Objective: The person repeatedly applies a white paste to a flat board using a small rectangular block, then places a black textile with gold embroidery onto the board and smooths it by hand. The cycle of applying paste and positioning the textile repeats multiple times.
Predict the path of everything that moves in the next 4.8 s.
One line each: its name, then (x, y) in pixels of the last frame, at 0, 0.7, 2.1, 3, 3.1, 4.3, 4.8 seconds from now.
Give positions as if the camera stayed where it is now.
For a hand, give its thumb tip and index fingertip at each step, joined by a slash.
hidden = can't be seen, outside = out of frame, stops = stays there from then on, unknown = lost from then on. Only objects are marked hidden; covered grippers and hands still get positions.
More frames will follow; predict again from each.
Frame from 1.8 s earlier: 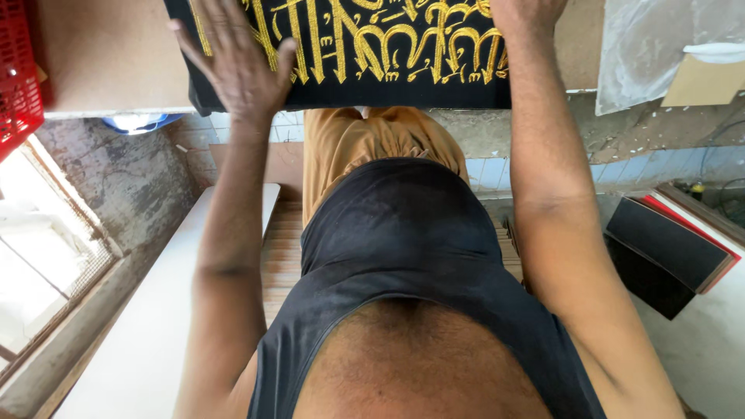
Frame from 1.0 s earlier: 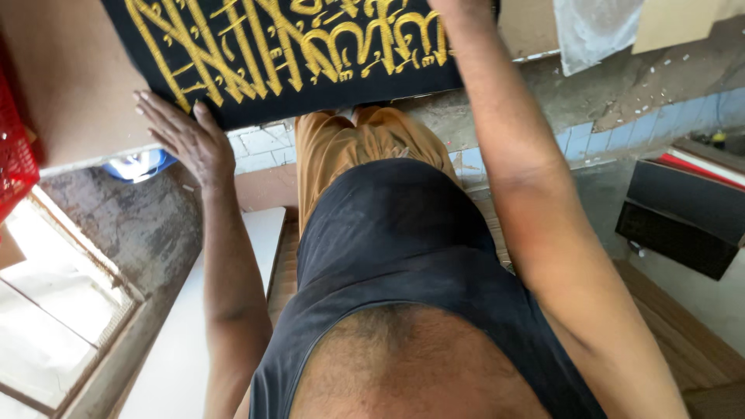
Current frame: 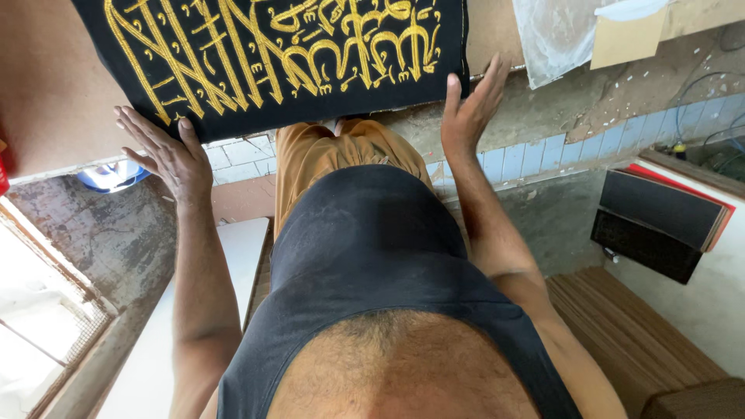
black gold-embroidered textile mounted on a board: (285, 41) (252, 66) outside hidden hidden hidden hidden
tan rectangular board: hidden outside outside (295, 12) (284, 23) hidden hidden
small rectangular spreader block: (629, 35) (629, 35) (629, 35) (597, 46) (586, 48) (322, 56) (149, 103)
left hand: (181, 122)/(128, 113) (257, 149)/(264, 142) outside (178, 12)/outside (153, 24)/outside unknown
right hand: (454, 79)/(501, 58) (449, 124)/(453, 101) (521, 89)/(519, 87) (614, 66)/(610, 48) (599, 71)/(596, 52) (301, 98)/(304, 88) (155, 128)/(152, 115)

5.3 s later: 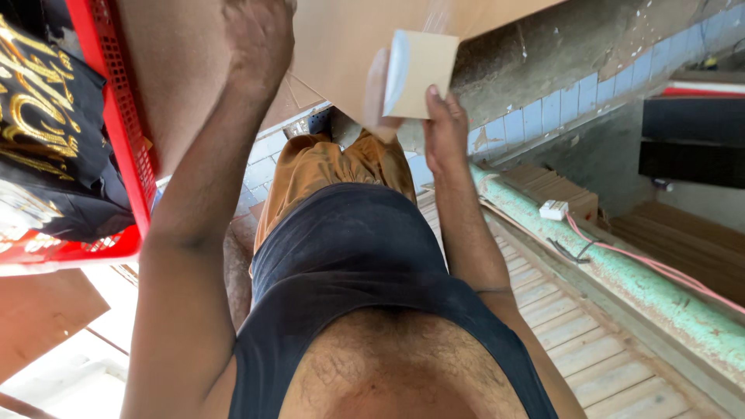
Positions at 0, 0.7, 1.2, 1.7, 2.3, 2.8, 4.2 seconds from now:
tan rectangular board: (349, 41) (419, 34) (422, 26) (421, 24) (438, 7) (403, 23) (401, 38)
small rectangular spreader block: (420, 74) (485, 46) (503, 35) (511, 60) (519, 88) (566, 9) (458, 42)
left hand: (279, 10)/outside (368, 52)/outside (373, 51)/outside (364, 14)/outside (413, 128)/(419, 65) (336, 137)/(295, 85) (329, 114)/(276, 83)
right hand: (434, 91)/(428, 82) (482, 69)/(489, 51) (488, 59)/(495, 54) unknown

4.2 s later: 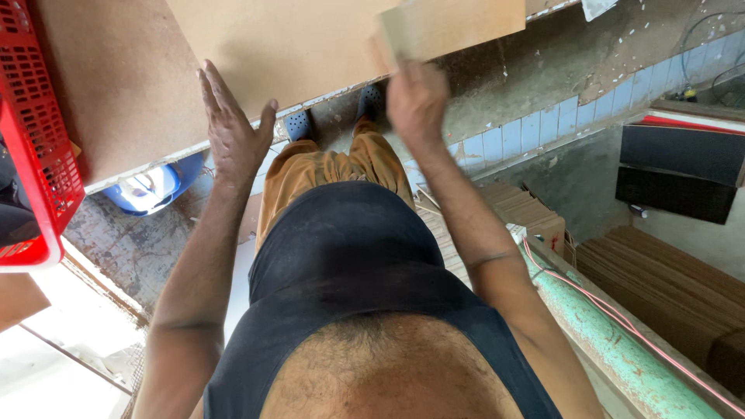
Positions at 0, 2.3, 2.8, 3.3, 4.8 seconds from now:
tan rectangular board: (338, 29) hidden hidden outside outside
small rectangular spreader block: (396, 35) (201, 68) (229, 50) (259, 31) (544, 77)
right hand: (398, 70)/(400, 58) (231, 105)/(218, 89) (239, 1)/outside (275, 75)/(266, 57) (551, 96)/(538, 90)

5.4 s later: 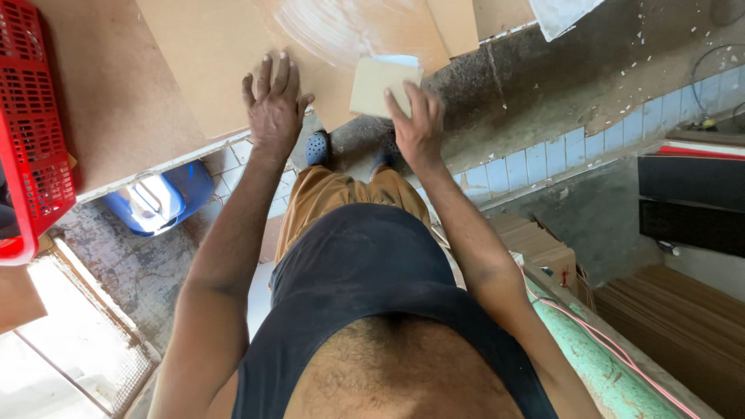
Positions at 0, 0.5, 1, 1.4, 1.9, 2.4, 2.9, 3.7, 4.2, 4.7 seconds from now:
tan rectangular board: (338, 23) (350, 29) (346, 15) (320, 3) (298, 33) (302, 21) (316, 24) (330, 17) (308, 29) (284, 33)
small rectangular spreader block: (385, 86) (416, 49) (328, 128) (446, 98) (453, 22) (401, 108) (392, 67) (567, 50) outside outside
left hand: (312, 98)/(293, 62) (313, 97)/(299, 64) (287, 95)/(304, 65) (330, 127)/(327, 88) (249, 151)/(184, 100) (259, 139)/(194, 98) (273, 141)/(211, 93) (263, 155)/(222, 116) (245, 154)/(181, 119) (218, 154)/(159, 122)
right hand: (397, 111)/(388, 94) (409, 84)/(410, 70) (343, 142)/(341, 130) (458, 109)/(453, 99) (471, 32)/(465, 29) (417, 117)/(415, 99) (404, 92)/(403, 91) (576, 69)/(572, 64) (564, 11)/(584, 1) (439, 80)/(454, 56)

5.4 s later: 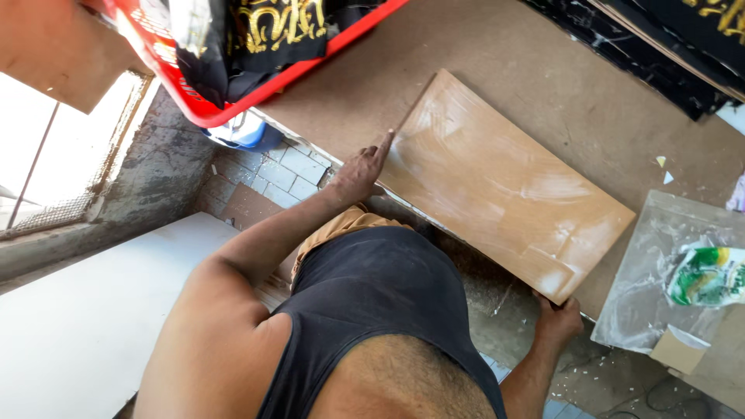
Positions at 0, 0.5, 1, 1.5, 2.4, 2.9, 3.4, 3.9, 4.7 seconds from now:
tan rectangular board: (501, 186) (484, 177) stops
black textile with gold embroidery: (279, 26) (289, 7) outside (273, 60) (296, 99) (441, 247) (448, 307) (422, 265) (465, 189)
left hand: (390, 188)/(385, 130) (321, 46)/(312, 47) (192, 36)/(212, 45) (295, 161)/(309, 157) (335, 137)/(373, 100) (369, 187)/(375, 162) (340, 251)/(337, 224) (314, 185)/(313, 175) (398, 64)/(394, 65)
right hand: (535, 289)/(560, 294) (502, 291)/(522, 299) (367, 90)/(364, 55) (382, 50)/(394, 41) (353, 207)/(397, 195) (567, 340)/(575, 344) (601, 416)/(613, 418) (566, 350)/(572, 351) (625, 246)/(622, 245)

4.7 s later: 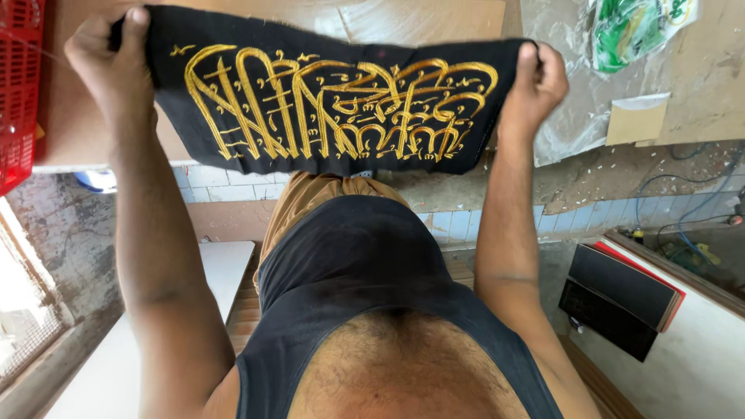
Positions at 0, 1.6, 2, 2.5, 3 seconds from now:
black textile with gold embroidery: (338, 105) (330, 77) (346, 72) (340, 75) (344, 67)
left hand: (141, 19)/(138, 23) (137, 47)/(121, 46) (191, 91)/(183, 89) (180, 87)/(152, 66) (269, 48)/outside
right hand: (527, 50)/(525, 50) (509, 32)/(512, 32) (492, 114)/(498, 109) (494, 115)/(503, 108) (434, 59)/(488, 12)

